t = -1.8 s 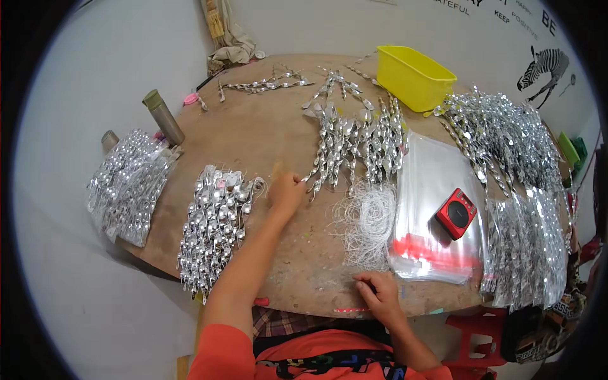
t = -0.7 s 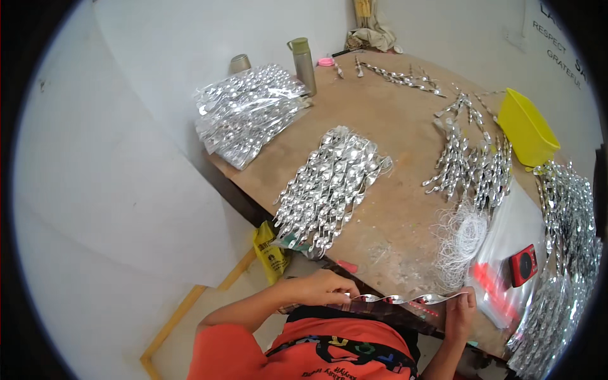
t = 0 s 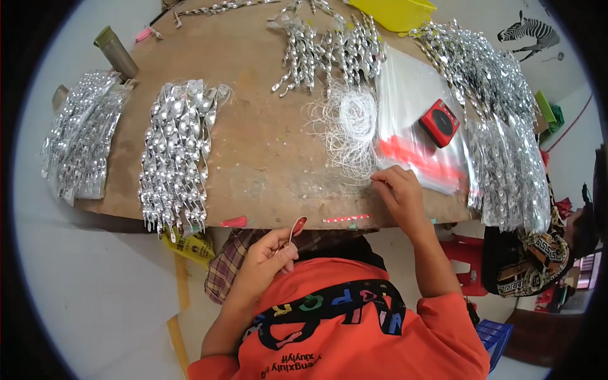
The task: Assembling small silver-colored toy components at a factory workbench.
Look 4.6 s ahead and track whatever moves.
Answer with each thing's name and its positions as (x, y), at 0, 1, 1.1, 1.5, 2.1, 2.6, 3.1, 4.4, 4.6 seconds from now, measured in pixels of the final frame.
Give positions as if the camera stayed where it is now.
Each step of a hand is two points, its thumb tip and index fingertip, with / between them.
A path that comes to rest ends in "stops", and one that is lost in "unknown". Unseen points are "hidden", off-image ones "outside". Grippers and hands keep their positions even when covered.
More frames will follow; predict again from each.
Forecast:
twisted silver strip: (294, 233) (309, 227) (311, 227) (302, 222) (307, 222) (312, 220) (308, 220) (301, 219) (301, 217)
thin white string: hidden (353, 189) (356, 188) (356, 186) (346, 177) (353, 186) (349, 179) (339, 201) (339, 199)
left hand: (293, 248)/(299, 234) (307, 245)/(312, 230) (309, 245)/(314, 230) (303, 242)/(306, 228) (306, 241)/(309, 227) (309, 238)/(314, 226) (307, 239)/(311, 226) (314, 233)/(313, 226) (315, 230)/(314, 230)
right hand: (377, 184)/(378, 179) (337, 223)/(338, 218) (335, 226)/(337, 220) (365, 185)/(365, 179) (358, 194)/(355, 190) (349, 207)/(349, 204) (358, 187)/(357, 184) (330, 233)/(333, 229) (329, 233)/(330, 228)

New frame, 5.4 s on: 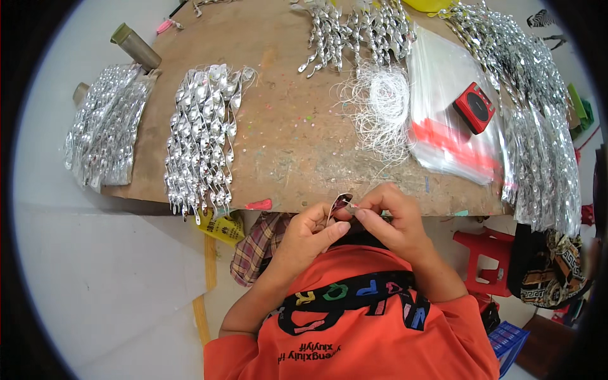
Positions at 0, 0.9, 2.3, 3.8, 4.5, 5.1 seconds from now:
twisted silver strip: (336, 206) (340, 207) (341, 206) (347, 226) (282, 279) (283, 279)
thin white string: (367, 189) (368, 189) (370, 185) (360, 211) (381, 222) (373, 205)
left hand: (346, 226)/(347, 217) (344, 223)/(346, 211) (342, 222)/(346, 213) (349, 231)/(354, 220) (370, 234)/(367, 234) (375, 236)/(372, 231)
right hand: (363, 214)/(365, 212) (362, 212)/(368, 213) (359, 215)/(364, 215) (364, 219)/(364, 217) (387, 232)/(388, 231) (389, 233)/(391, 231)

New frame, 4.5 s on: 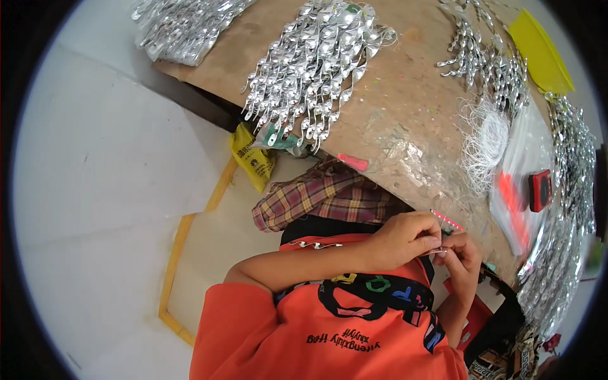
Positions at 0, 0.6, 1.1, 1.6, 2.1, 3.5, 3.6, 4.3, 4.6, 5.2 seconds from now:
twisted silver strip: (328, 245) (329, 246) (327, 255) (313, 249) (436, 220) (427, 228) (432, 227) (425, 213) (414, 211) (402, 239)
thin white string: (443, 237) (443, 218) (440, 238) (442, 239) (443, 219) (433, 217) (439, 219) (455, 210) (455, 210) (434, 226)
left hand: (437, 243)/(432, 242) (440, 247)/(438, 242) (431, 259)/(425, 252) (431, 262)/(429, 256) (431, 219)/(432, 203) (434, 200)/(436, 205) (440, 209)/(440, 210) (422, 218)/(436, 207) (410, 217)/(422, 205) (403, 250)/(411, 236)
right hand: (443, 249)/(444, 248) (443, 250)/(446, 249) (431, 262)/(437, 260) (431, 262)/(435, 257) (436, 234)/(444, 212) (439, 230)/(436, 229) (445, 224)/(442, 222) (471, 206)/(469, 207) (478, 204)/(475, 203) (456, 215)/(455, 215)

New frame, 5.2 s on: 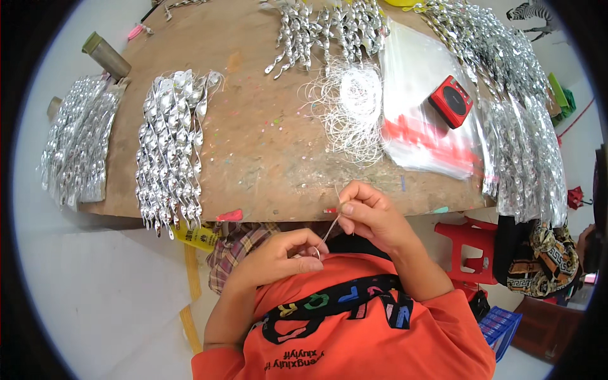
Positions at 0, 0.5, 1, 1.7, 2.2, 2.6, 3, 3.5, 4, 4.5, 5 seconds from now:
twisted silver strip: (313, 253) (299, 234) (252, 267) (248, 274) (247, 274) (251, 272) (250, 277) (249, 273) (252, 270) (254, 270) (242, 282)
thin white string: (333, 226) (327, 217) (324, 214) (322, 211) (323, 213) (325, 214) (333, 210) (325, 210) (324, 214) (324, 218) (326, 218)
left hand: (317, 264)/(324, 243) (315, 224)/(316, 221) (316, 221)/(315, 217) (316, 215)/(320, 211) (315, 217)/(317, 216) (318, 221)/(318, 218) (325, 225)/(328, 223) (315, 217)/(320, 211) (316, 221)/(316, 217) stops
right hand: (346, 205)/(345, 205) (338, 211)/(336, 209) (334, 211)/(330, 204) (330, 215)/(331, 212) (337, 213)/(334, 206) (334, 220)/(333, 212) (337, 210)/(340, 205) (332, 214)/(331, 212) (334, 213)/(333, 207) (333, 217)/(334, 213) (337, 214)/(336, 209)

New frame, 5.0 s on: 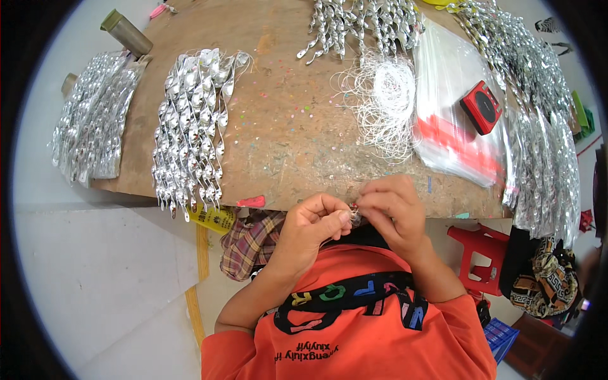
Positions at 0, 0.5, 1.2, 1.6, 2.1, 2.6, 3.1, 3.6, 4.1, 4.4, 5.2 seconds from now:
twisted silver strip: (260, 271) (265, 267) (270, 264) (270, 263) (273, 259) (274, 255) (264, 265) (265, 264) (271, 261) stops
right hand: (365, 210)/(365, 204) (360, 212)/(360, 207) (362, 207)/(360, 207) (365, 214)/(365, 207) (365, 213)/(363, 209) (363, 211)/(362, 206) (362, 210)/(362, 206) (360, 211)/(359, 206) (361, 210)/(362, 207) (375, 199)/(376, 198) (362, 205)/(362, 205)

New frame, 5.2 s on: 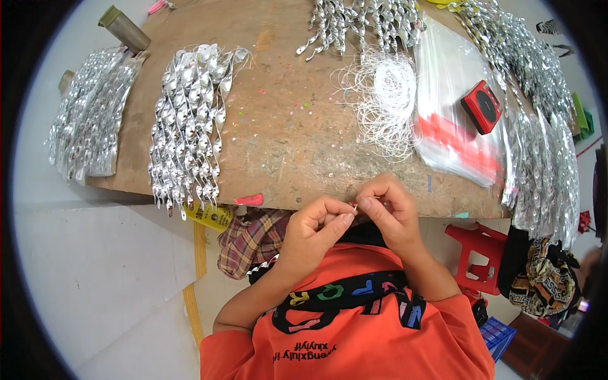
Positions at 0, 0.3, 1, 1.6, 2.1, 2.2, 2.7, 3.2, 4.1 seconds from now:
twisted silver strip: (270, 262) (272, 266) (162, 141) (169, 99) (165, 102) (166, 100) hidden hidden hidden
thin white string: (355, 208) (372, 211) hidden hidden hidden hidden hidden hidden hidden
twisted silver strip: hidden hidden (316, 26) (316, 26) (316, 26) (316, 26) (316, 26) (320, 25) (272, 126)
left hand: (348, 218)/(351, 214) (364, 245)/(374, 229) (179, 104)/(180, 88) (180, 87)/(171, 72) (176, 128)/(170, 110) (177, 129)/(171, 111) (288, 70)/(284, 51) (301, 54)/(296, 54) (150, 182)/(151, 185)
right hand: (361, 204)/(361, 204) (373, 178)/(375, 180) (409, 169)/(406, 165) (402, 172)/(400, 168) (400, 175)/(399, 170) (401, 175)/(400, 170) (398, 174)/(398, 170) (396, 174)/(396, 171) (399, 173)/(396, 157)

